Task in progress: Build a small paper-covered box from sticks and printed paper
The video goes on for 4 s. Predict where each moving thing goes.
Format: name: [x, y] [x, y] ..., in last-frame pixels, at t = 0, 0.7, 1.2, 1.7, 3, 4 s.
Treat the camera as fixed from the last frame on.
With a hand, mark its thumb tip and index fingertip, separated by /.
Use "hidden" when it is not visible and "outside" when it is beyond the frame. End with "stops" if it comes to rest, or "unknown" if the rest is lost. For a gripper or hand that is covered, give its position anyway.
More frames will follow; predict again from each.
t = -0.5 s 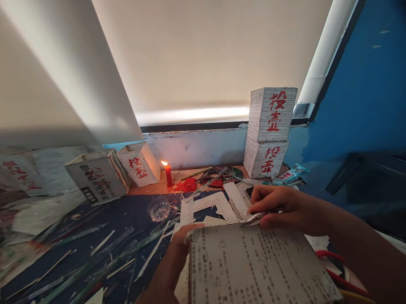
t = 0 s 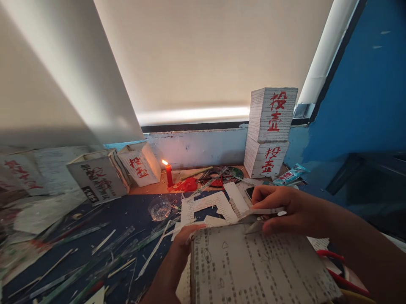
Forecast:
paper-covered box: hidden [252, 276] [256, 280] [253, 280] [252, 285] hidden
small scissors: [259, 225] [253, 238] [244, 241] [237, 241] [231, 253] [254, 226]
right hand: [265, 235]/[255, 229] [256, 251]/[243, 238] [251, 260]/[237, 245] [243, 256]/[229, 247] [237, 272]/[221, 257] [254, 251]/[246, 230]

